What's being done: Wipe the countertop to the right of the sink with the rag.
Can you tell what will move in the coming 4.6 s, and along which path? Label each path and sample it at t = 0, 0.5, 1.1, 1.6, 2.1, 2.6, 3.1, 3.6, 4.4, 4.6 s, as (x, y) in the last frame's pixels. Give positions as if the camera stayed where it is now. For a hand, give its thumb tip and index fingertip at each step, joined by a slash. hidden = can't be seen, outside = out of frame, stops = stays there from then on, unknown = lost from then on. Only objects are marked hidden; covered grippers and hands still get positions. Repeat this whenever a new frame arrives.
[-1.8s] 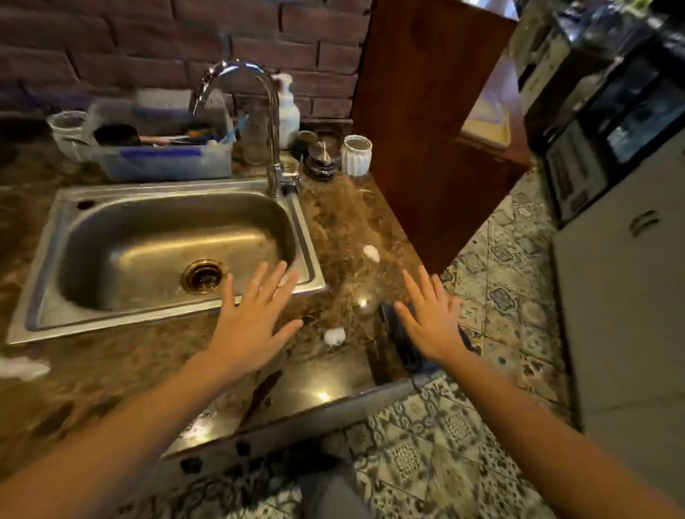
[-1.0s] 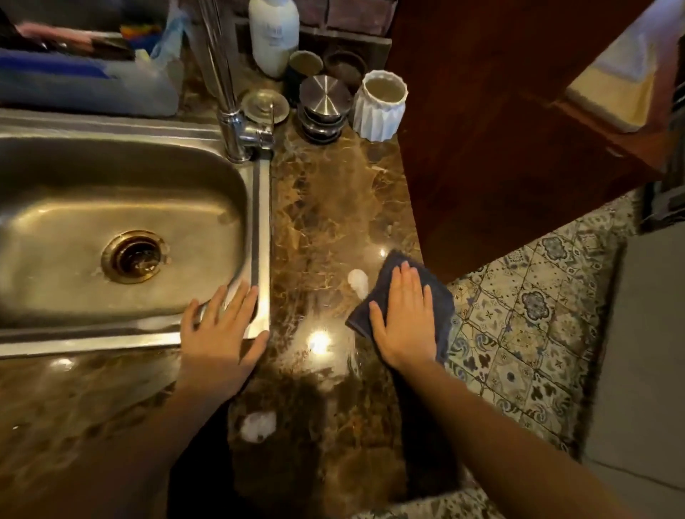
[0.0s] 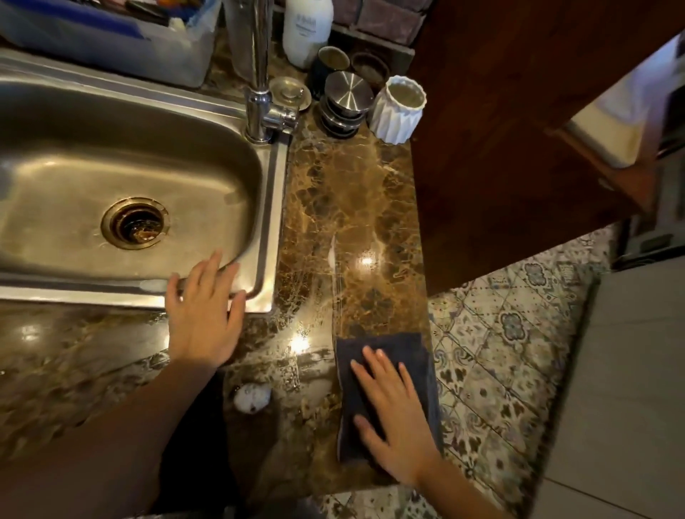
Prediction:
dark blue-grey rag: (386, 396) (390, 240) (356, 262) (354, 386) (342, 188) (324, 313) (343, 311) (338, 185) (344, 453) (350, 417)
left hand: (242, 293)/(235, 272) (240, 290)/(235, 265) (240, 290)/(236, 264) (236, 288)/(232, 264) (239, 289)/(235, 266) (240, 290)/(236, 265) (237, 292)/(235, 271) (238, 292)/(237, 270) (154, 305)/(152, 274) (112, 309)/(111, 280)
right hand: (352, 409)/(357, 355) (363, 218)/(386, 200) (324, 268)/(324, 229) (309, 388)/(325, 336) (309, 181)/(325, 153) (287, 334)/(281, 284) (312, 339)/(296, 287) (306, 189)/(311, 155) (296, 441)/(339, 401) (312, 383)/(348, 352)

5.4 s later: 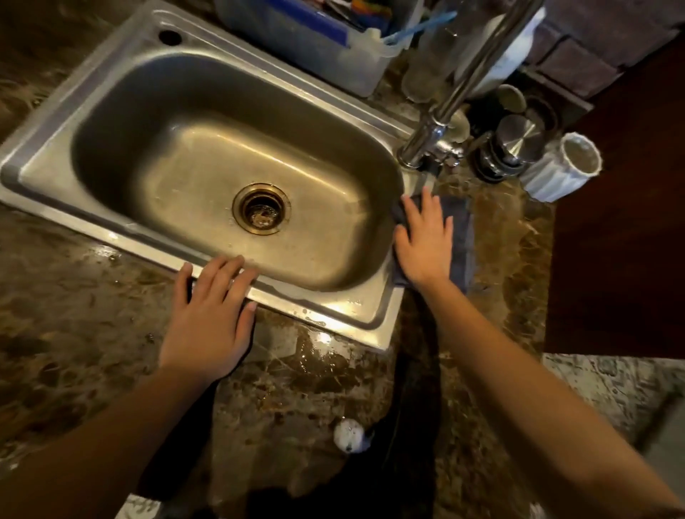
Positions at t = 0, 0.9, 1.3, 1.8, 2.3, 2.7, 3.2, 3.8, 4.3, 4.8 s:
dark blue-grey rag: (432, 242) (431, 234) (421, 267) (384, 459) (368, 433) (417, 409) (468, 467) (249, 450) (140, 374) (417, 456)
left hand: (250, 302)/(250, 271) (250, 301)/(249, 271) (250, 301)/(249, 272) (248, 302)/(248, 271) (249, 300)/(248, 271) (250, 301)/(249, 271) (250, 302)/(249, 272) (212, 312)/(238, 281) (54, 308)/(86, 264) (58, 307)/(87, 261)
right hand: (401, 226)/(406, 197) (402, 210)/(411, 186) (385, 253)/(379, 232) (339, 440)/(359, 386) (331, 383)/(361, 344) (379, 419)/(373, 370) (431, 444)/(442, 397) (211, 408)/(258, 373) (80, 363)/(103, 312) (387, 414)/(421, 379)

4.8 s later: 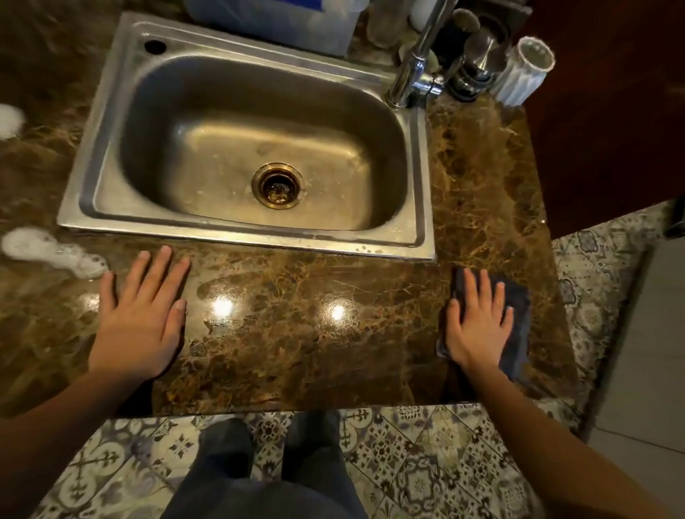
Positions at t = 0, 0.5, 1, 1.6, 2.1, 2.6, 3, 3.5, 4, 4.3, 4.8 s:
dark blue-grey rag: (485, 323) (365, 350) (263, 372) (486, 341) (306, 316) (337, 358) (440, 287) (375, 281) (262, 264) (406, 264) (328, 266)
right hand: (454, 301)/(467, 272) (325, 333)/(345, 290) (216, 399)/(208, 351) (455, 315)/(469, 285) (263, 298)/(282, 257) (298, 374)/(289, 329) (417, 256)/(443, 235) (339, 257)/(356, 230) (218, 271)/(215, 232) (371, 262)/(374, 233) (289, 269)/(290, 231)

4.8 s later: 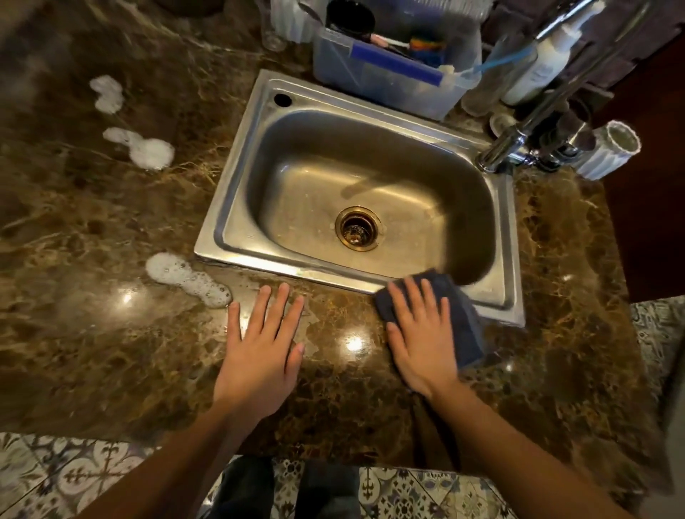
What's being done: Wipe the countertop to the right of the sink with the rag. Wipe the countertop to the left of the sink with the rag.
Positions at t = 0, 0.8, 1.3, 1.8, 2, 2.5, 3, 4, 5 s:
dark blue-grey rag: (430, 321) (411, 351) (389, 391) (253, 374) (252, 368) (224, 400) (189, 386) outside outside
left hand: (298, 340)/(294, 295) (299, 340)/(293, 296) (231, 381)/(205, 339) (152, 399)/(132, 381) (238, 337)/(187, 359) (252, 379)/(188, 348) (218, 337)/(160, 332) (46, 257)/(22, 211) (28, 173)/(16, 137)
right hand: (391, 319)/(392, 282) (377, 377)/(364, 335) (352, 439)/(331, 392) (212, 373)/(200, 327) (326, 276)/(322, 249) (341, 277)/(337, 269) (262, 251)/(268, 215) (251, 251)/(250, 222) (253, 239)/(268, 231)

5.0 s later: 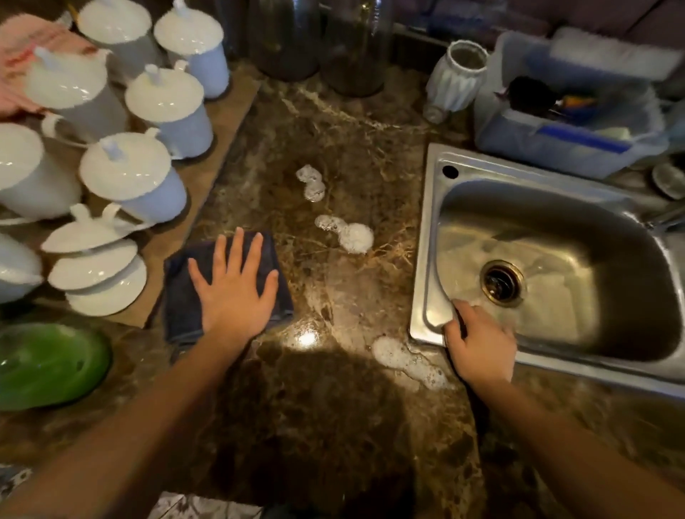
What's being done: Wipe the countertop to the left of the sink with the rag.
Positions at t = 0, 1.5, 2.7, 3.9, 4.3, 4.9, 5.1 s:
dark blue-grey rag: (226, 291) (318, 381) (397, 478) (471, 467) (515, 427) (402, 394) (398, 394)
left hand: (271, 267)/(255, 234) (356, 347)/(318, 324) (447, 461)/(401, 424) (313, 316)/(299, 277) (311, 316)/(298, 277) (303, 309)/(297, 279) (272, 299)/(265, 268)
right hand: (455, 320)/(453, 305) (453, 321)/(452, 308) (485, 352)/(477, 323) (453, 432)/(496, 413) (494, 397)/(529, 367) (381, 365)/(428, 339) (360, 382)/(383, 338)

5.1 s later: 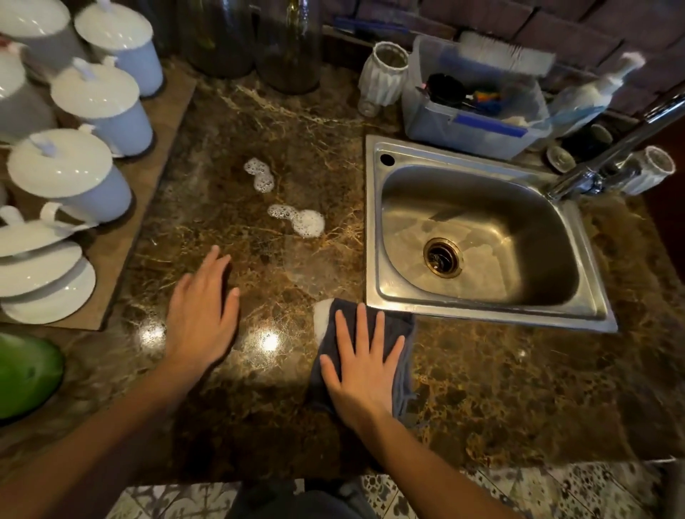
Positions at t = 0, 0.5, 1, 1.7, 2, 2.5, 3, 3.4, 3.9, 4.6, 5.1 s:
dark blue-grey rag: (362, 358) (304, 318) (295, 326) (275, 338) (254, 274) (293, 406) (251, 341) (213, 245) (271, 411) (219, 267) (271, 403)
left hand: (233, 286)/(224, 258) (210, 300)/(204, 271) (210, 296)/(203, 267) (208, 294)/(201, 266) (203, 292)/(198, 264) (176, 327)/(167, 292) (169, 348)/(155, 313) (172, 349)/(156, 310) (162, 371)/(156, 339) (162, 371)/(156, 331) (175, 416)/(159, 379)
right hand: (327, 354)/(343, 312) (258, 322)/(277, 279) (254, 328)/(267, 286) (227, 346)/(235, 303) (208, 272)/(213, 234) (249, 433)/(241, 381) (201, 358)/(202, 311) (164, 249)/(165, 211) (229, 454)/(213, 398) (170, 278)/(166, 237) (234, 444)/(208, 400)

